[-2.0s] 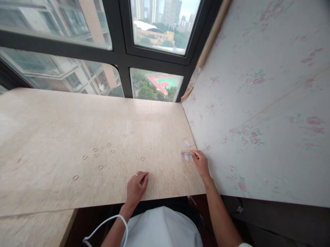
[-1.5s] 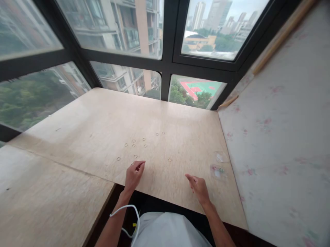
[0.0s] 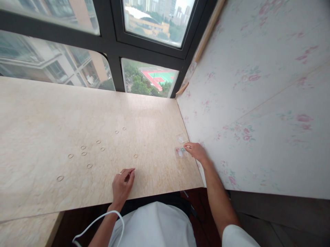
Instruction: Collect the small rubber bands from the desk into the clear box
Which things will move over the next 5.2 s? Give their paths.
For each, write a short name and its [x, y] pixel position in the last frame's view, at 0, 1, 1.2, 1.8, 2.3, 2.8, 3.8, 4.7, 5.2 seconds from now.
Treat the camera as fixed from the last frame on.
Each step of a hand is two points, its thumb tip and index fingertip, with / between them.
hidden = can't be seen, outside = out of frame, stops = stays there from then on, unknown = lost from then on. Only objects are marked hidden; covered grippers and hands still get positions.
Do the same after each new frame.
small tan rubber band: [60, 178] [60, 178] [60, 178] [60, 178] [62, 182] [68, 190] [179, 153] hidden hidden
left hand: [133, 172]/[134, 170] [129, 174]/[131, 173] [107, 176]/[109, 174] [52, 183]/[55, 183] [57, 184]/[59, 186] [64, 192]/[63, 194] [180, 155]/[180, 154] [118, 177]/[121, 177] [116, 181]/[120, 180]
right hand: [184, 147]/[183, 148] [178, 155]/[176, 156] [159, 167]/[158, 171] [149, 167]/[154, 175] [148, 169]/[153, 177] [146, 172]/[152, 180] [166, 181]/[169, 191] [147, 162]/[146, 161] [105, 165]/[102, 161]

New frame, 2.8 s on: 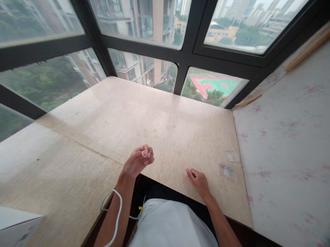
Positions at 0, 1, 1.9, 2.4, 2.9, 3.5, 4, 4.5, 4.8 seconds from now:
small tan rubber band: [145, 154] [227, 168] hidden hidden hidden hidden hidden hidden hidden
small tan rubber band: [147, 145] [147, 145] [147, 145] [147, 145] [149, 146] [171, 147] [227, 164] [229, 167] hidden
left hand: [148, 153]/[145, 155] [229, 170]/[229, 170] [166, 162]/[167, 163] [163, 164]/[165, 165] [162, 165]/[165, 166] [163, 165]/[165, 166] [167, 164]/[166, 163] [168, 162]/[166, 162] [156, 146]/[154, 145]
right hand: [188, 169]/[191, 180] [205, 188]/[205, 200] [191, 161]/[189, 160] [158, 148]/[156, 145] [149, 146]/[151, 148] [174, 146]/[171, 148] [231, 166]/[225, 164] [231, 171]/[228, 168] [205, 174]/[200, 170]

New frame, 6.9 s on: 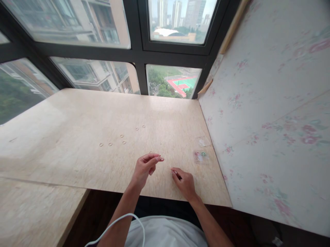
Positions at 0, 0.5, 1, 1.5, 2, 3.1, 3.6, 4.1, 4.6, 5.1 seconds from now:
small tan rubber band: [162, 158] [178, 156] [198, 156] hidden hidden hidden hidden hidden hidden hidden
small tan rubber band: [143, 127] [143, 127] [143, 127] [143, 127] [143, 127] [148, 133] [157, 138] [203, 157] [205, 158] hidden
left hand: [160, 157]/[160, 157] [179, 156]/[178, 156] [197, 157]/[200, 156] [160, 160]/[161, 160] [143, 160]/[146, 160] [143, 160]/[146, 160] [143, 160]/[145, 160] [145, 159]/[145, 159] [146, 160]/[146, 160] [142, 148]/[143, 148]
right hand: [174, 171]/[171, 170] [173, 174]/[170, 173] [177, 176]/[175, 180] [174, 173]/[170, 171] [150, 147]/[149, 145] [149, 138]/[150, 138] [155, 139]/[157, 141] [201, 157]/[202, 161] [204, 159]/[203, 158] [181, 170]/[178, 168]

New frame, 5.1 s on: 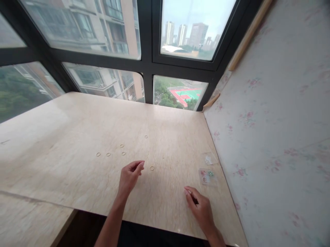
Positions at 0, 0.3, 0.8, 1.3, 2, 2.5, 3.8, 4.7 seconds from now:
small tan rubber band: [146, 137] [146, 137] [147, 137] [154, 142] [188, 169] [207, 175] hidden hidden
small tan rubber band: [152, 168] [152, 168] [152, 168] [152, 168] [152, 168] hidden [151, 170] [167, 181]
left hand: [144, 162]/[144, 162] [144, 141]/[144, 138] [145, 138]/[146, 141] [152, 139]/[154, 141] [186, 169]/[186, 169] [205, 176]/[206, 179] [139, 181]/[143, 181] [141, 181]/[143, 180]
right hand: [186, 194]/[183, 190] [188, 192]/[184, 189] [188, 190]/[185, 189] [188, 190]/[185, 188] [189, 192]/[185, 189] [190, 191]/[186, 189] [153, 170]/[154, 172] [169, 180]/[166, 184]

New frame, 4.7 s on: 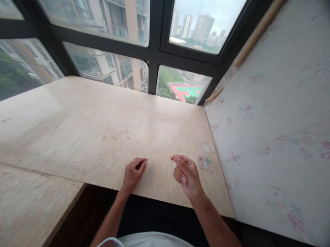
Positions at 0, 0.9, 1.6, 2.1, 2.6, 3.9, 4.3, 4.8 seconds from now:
small tan rubber band: [172, 158] [215, 166] hidden hidden hidden hidden hidden hidden
small tan rubber band: [113, 139] [113, 139] [113, 139] [112, 139] [151, 155] [212, 163] hidden hidden
left hand: [146, 161]/[147, 161] [149, 161]/[149, 161] [112, 141]/[112, 138] [113, 139]/[113, 142] [148, 153]/[150, 153] [212, 164]/[215, 163] [185, 160]/[186, 160] [146, 163]/[148, 163]
right hand: [175, 157]/[172, 161] [217, 168]/[214, 164] [198, 178]/[194, 174] [199, 178]/[195, 174] [196, 178]/[192, 174] [198, 177]/[196, 183] [197, 177]/[192, 175] [156, 151]/[153, 149]

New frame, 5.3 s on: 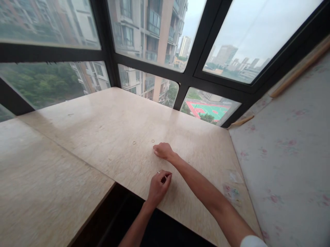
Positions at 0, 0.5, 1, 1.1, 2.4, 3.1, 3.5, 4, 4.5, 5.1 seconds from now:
small tan rubber band: [154, 148] [156, 150] [159, 152] [160, 152] [190, 165] [214, 181] [252, 203] [234, 196] hidden hidden
left hand: [170, 175]/[172, 176] [169, 175]/[172, 176] [170, 174]/[172, 176] [170, 174]/[172, 176] [171, 172]/[172, 173] [174, 173]/[171, 173] [175, 173]/[171, 173] [174, 173]/[171, 173] [165, 161]/[163, 160] [154, 142]/[152, 144]
right hand: [155, 150]/[156, 150] [158, 153]/[158, 151] [160, 155]/[160, 154] [160, 152]/[162, 152] [192, 165]/[190, 166] [217, 181]/[215, 183] [255, 202]/[252, 203] [235, 199]/[231, 196] [214, 199]/[210, 197] [211, 200]/[207, 197]

